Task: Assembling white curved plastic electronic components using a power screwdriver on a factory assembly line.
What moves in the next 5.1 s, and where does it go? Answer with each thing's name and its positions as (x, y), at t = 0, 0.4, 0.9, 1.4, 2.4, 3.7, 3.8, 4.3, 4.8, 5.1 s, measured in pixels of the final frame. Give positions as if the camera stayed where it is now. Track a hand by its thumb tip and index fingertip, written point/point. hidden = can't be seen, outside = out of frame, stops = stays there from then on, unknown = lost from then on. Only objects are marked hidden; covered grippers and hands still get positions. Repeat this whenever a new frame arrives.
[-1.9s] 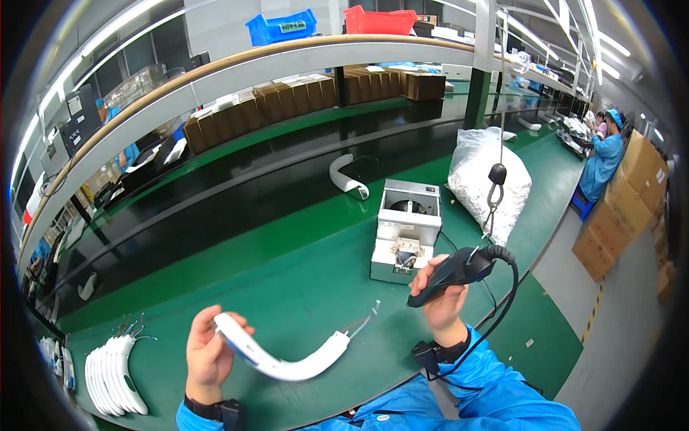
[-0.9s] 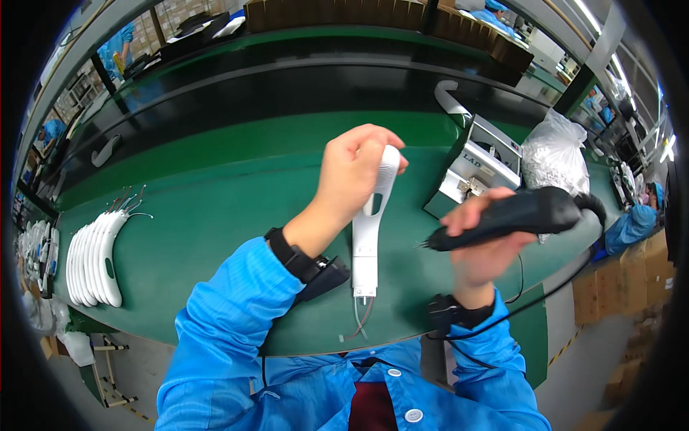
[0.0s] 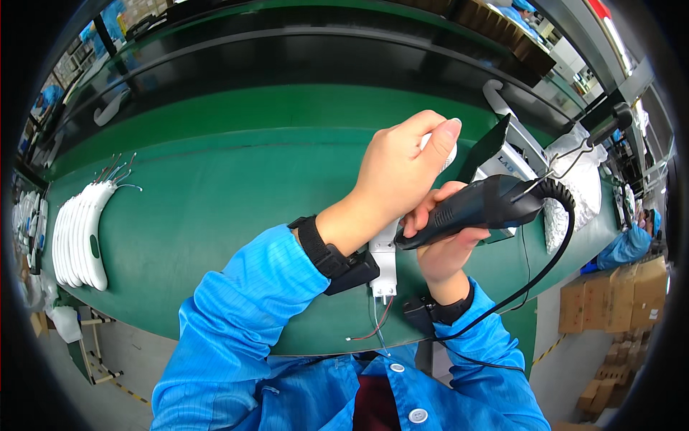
black power screwdriver: (474, 210) (463, 202) (520, 229) (517, 217) (579, 280) (470, 214) (469, 212) (454, 203) (524, 228) (514, 220)
white curved plastic component: (383, 242) (381, 241) (381, 232) (376, 239) (381, 250) (385, 216) (385, 218) (384, 216) (368, 202) (362, 69)
left hand: (451, 126)/(447, 144) (450, 129)/(446, 147) (448, 138)/(446, 145) (453, 183)/(464, 171) (457, 221)/(464, 210) (447, 148)/(459, 138) (449, 148)/(461, 138) (444, 144)/(458, 138) (407, 128)/(388, 108) (350, 46)/(324, 37)
right hand: (493, 242)/(432, 192) (479, 236)/(422, 184) (537, 261)/(490, 187) (524, 242)/(504, 191) (582, 334)/(594, 249) (498, 256)/(432, 183) (494, 252)/(430, 183) (473, 237)/(417, 183) (543, 264)/(502, 191) (533, 250)/(498, 190)

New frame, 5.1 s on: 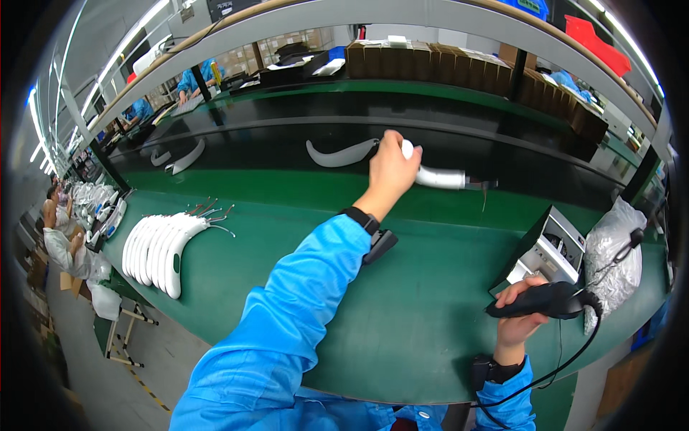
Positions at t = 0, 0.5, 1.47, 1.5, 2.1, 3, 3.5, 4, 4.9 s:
black power screwdriver: (536, 302) (529, 302) (540, 284) (541, 285) (543, 284) (585, 291) (580, 256) (532, 280) (513, 276)
white curved plastic component: (426, 176) (544, 198) stops
white curved plastic component: (339, 157) (363, 159) (401, 290) (399, 292) (403, 292) (415, 285) (455, 285) (452, 290) (447, 294)
left hand: (419, 150)/(399, 141) (344, 145)/(327, 144) (435, 264)/(435, 251) (434, 276)/(433, 259) (375, 367)/(398, 352) (429, 213)/(428, 203) (491, 219)/(494, 229) (503, 229)/(504, 230) (508, 229)/(508, 232)
right hand: (547, 327)/(527, 277) (533, 322)/(516, 281) (539, 305)/(525, 261) (539, 304)/(526, 261) (541, 305)/(530, 261) (598, 301)/(587, 261) (591, 260)/(570, 238) (546, 304)/(517, 258) (526, 296)/(492, 261)

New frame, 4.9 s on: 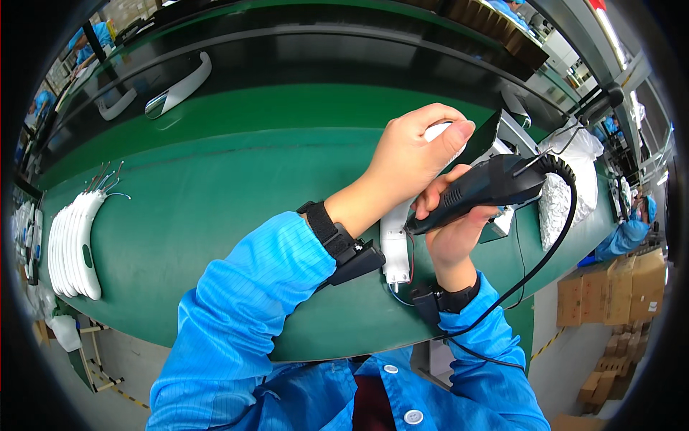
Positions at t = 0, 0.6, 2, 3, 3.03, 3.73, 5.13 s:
black power screwdriver: (479, 191) (571, 194) (459, 194) (512, 193) (511, 191) (574, 200) (486, 206)
white curved plastic component: (395, 221) (408, 213) (385, 228) (520, 98) stops
white curved plastic component: (185, 86) (185, 86) (185, 86) (329, 63) (329, 62) (348, 227) (414, 226)
left hand: (467, 128)/(462, 134) (462, 130)/(456, 129) (461, 122)/(456, 122) (301, 86)/(294, 68) (300, 87)/(293, 69) (294, 133)/(309, 85) (477, 169)/(474, 148)
right hand: (503, 218)/(445, 171) (598, 216)/(567, 167) (488, 220)/(428, 175) (535, 225)/(488, 170) (534, 222)/(486, 166) (597, 225)/(571, 167) (510, 235)/(453, 191)

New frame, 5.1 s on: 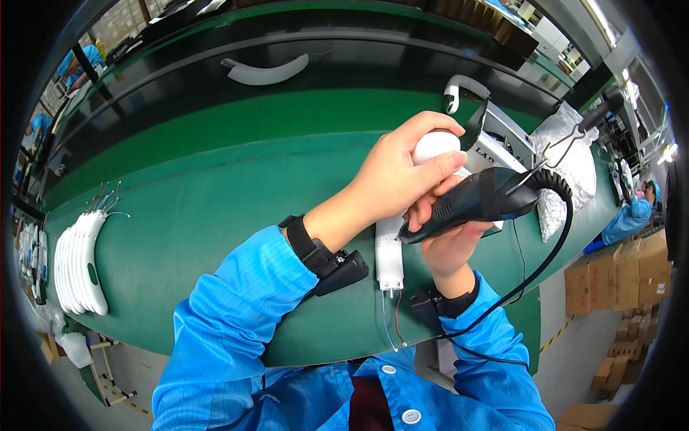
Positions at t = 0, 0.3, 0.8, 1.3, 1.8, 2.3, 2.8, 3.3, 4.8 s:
black power screwdriver: (472, 201) (520, 213) (544, 164) (472, 203) (449, 198) (518, 209) (505, 200) (505, 196) (550, 167)
white curved plastic component: (389, 228) (396, 223) (397, 221) (382, 226) (377, 220) (257, 34) (369, 35) stops
white curved plastic component: (267, 74) (267, 74) (267, 74) (267, 74) (267, 74) (267, 74) (400, 66) (391, 60) (393, 239)
left hand: (459, 164)/(456, 143) (454, 157)/(451, 130) (452, 157)/(447, 132) (440, 136)/(450, 132) (439, 143)/(432, 123) (226, 93)/(209, 93) (358, 65)/(360, 48) (356, 62)/(346, 51) (424, 139)/(434, 154)
right hand: (498, 231)/(438, 188) (549, 245)/(492, 179) (577, 184)/(533, 147) (506, 235)/(436, 177) (483, 229)/(418, 181) (541, 241)/(494, 179) (519, 220)/(469, 177) (519, 216)/(473, 169) (577, 184)/(538, 143)

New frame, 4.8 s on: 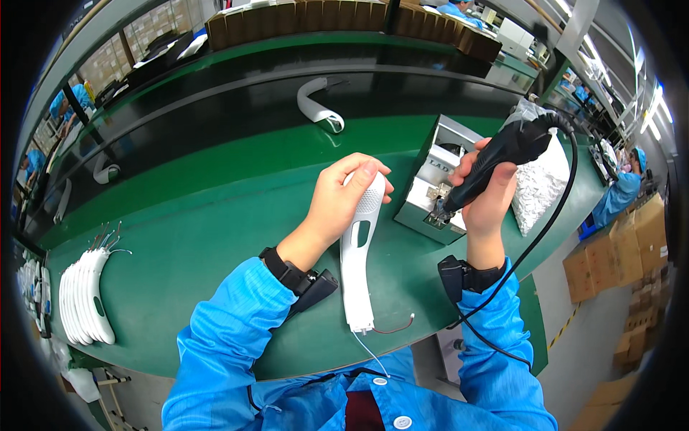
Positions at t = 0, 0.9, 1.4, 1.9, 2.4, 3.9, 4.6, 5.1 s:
black power screwdriver: (495, 162) (418, 234) (429, 240) (499, 166) (417, 235) (475, 219) (419, 188) (432, 176)
white curved plastic component: (355, 250) (352, 259) (352, 257) (352, 259) (351, 260) (352, 103) stops
white curved plastic component: (103, 171) (103, 171) (103, 171) (103, 171) (103, 171) (103, 171) (257, 125) (374, 224)
left hand: (371, 160)/(385, 172) (381, 169)/(389, 173) (382, 171)/(387, 170) unknown
right hand: (522, 170)/(482, 142) (446, 266)/(387, 220) (466, 268)/(405, 221) (528, 173)/(484, 147) (460, 262)/(388, 215) (478, 236)/(445, 199) (409, 205)/(408, 180) (423, 189)/(418, 171)

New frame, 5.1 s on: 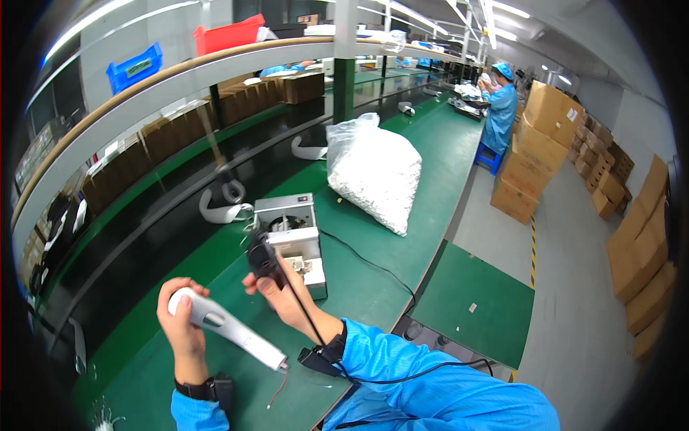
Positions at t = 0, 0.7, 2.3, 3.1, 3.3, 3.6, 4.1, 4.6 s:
black power screwdriver: (265, 261) (295, 218) (304, 263) (302, 220) (286, 232) (257, 293) (248, 294) (296, 280)
white curved plastic component: (228, 326) (208, 335) (230, 373) (206, 335) (203, 339) (202, 347) (202, 349) (167, 331)
left hand: (190, 298)/(188, 279) (217, 289)/(214, 263) (243, 264)/(234, 249) (218, 283)/(215, 259) (216, 283)/(215, 258) (217, 281)/(216, 256) (216, 282)/(217, 257) (181, 271)/(166, 268)
right hand: (259, 278)/(256, 263) (300, 218)/(284, 214) (313, 263)/(287, 247) (310, 214)/(293, 211) (291, 231)/(277, 228) (272, 303)/(244, 286) (256, 308)/(240, 295) (330, 290)/(283, 259)

